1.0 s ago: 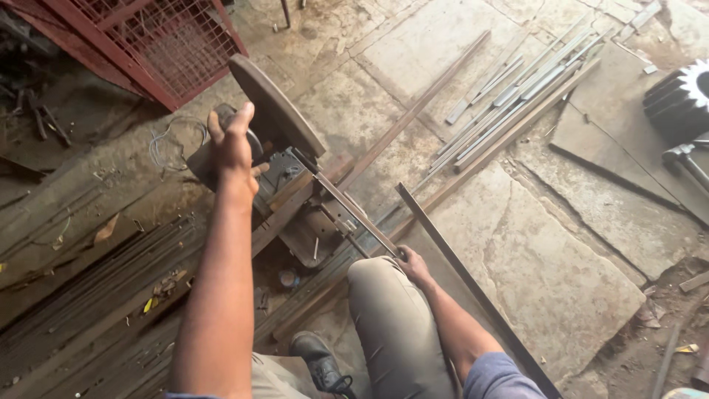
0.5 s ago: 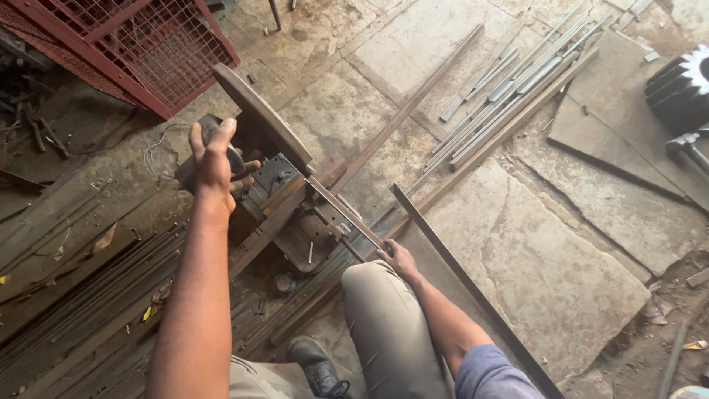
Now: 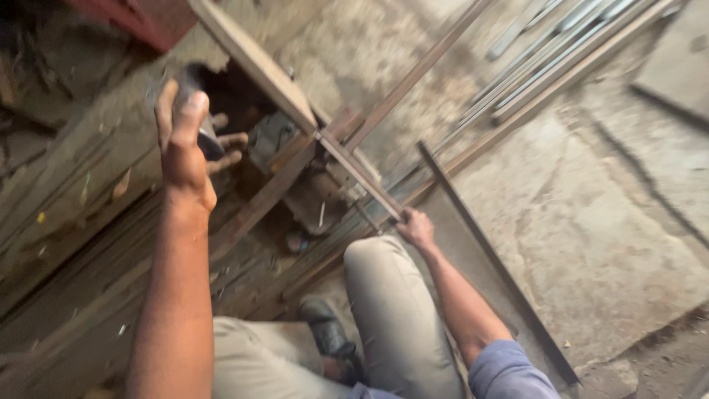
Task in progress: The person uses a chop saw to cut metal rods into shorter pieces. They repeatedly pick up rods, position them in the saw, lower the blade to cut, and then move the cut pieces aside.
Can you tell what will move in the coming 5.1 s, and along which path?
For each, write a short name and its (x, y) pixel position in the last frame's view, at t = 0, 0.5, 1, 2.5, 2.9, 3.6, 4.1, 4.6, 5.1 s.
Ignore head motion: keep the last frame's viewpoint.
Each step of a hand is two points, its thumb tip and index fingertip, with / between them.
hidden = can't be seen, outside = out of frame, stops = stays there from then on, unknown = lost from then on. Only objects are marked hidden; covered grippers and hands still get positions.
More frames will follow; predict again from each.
chop saw head with round blade guard and handle: (241, 83) (265, 81) (291, 92) (304, 99) (309, 100) (290, 108) (270, 139) (254, 141) (255, 141)
steel angle iron bar: (393, 211) (399, 206) (402, 212) (406, 217) (404, 218) (401, 211) stops
left hand: (195, 99)/(170, 85) (230, 143)/(193, 104) (283, 186)/(241, 144) (318, 203)/(272, 163) (320, 204)/(277, 167) (318, 192)/(276, 160) (312, 174)/(269, 146) (303, 187)/(260, 161) (305, 193)/(265, 169)
right hand: (396, 223)/(402, 215) (401, 216)/(406, 207) (403, 219)/(407, 213) (410, 226)/(412, 216) (408, 226)/(410, 219) (404, 220)/(409, 215) (395, 212)/(401, 206) (398, 219)/(409, 220) (389, 219)/(408, 219)

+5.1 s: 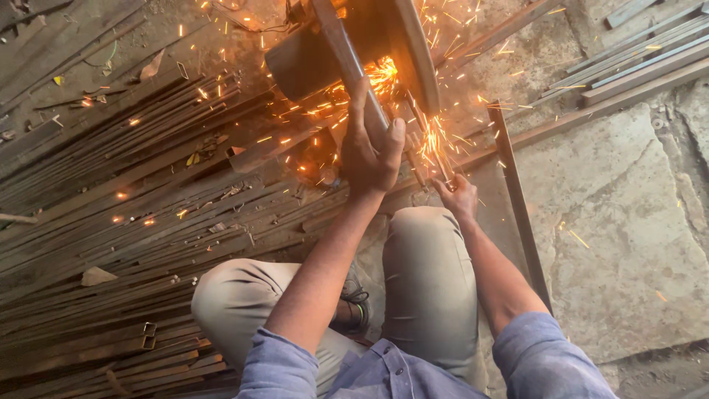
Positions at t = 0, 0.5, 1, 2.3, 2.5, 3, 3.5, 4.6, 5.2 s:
chop saw head with round blade guard and handle: (363, 44) (358, 39) (372, 26) outside outside outside outside outside outside
steel angle iron bar: (445, 175) (445, 172) (451, 169) (467, 174) (484, 168) (513, 202) (514, 220) (488, 141) (463, 146)
left hand: (396, 124)/(359, 81) (399, 122)/(362, 79) (412, 111)/(377, 58) outside outside outside outside outside outside
right hand: (433, 180)/(450, 187) (431, 179)/(449, 186) (445, 171)/(455, 185) (461, 175)/(474, 170) (483, 172)/(483, 181) (518, 206)/(507, 225) (494, 221)/(511, 217) (478, 142)/(487, 145) (456, 145)/(464, 143)

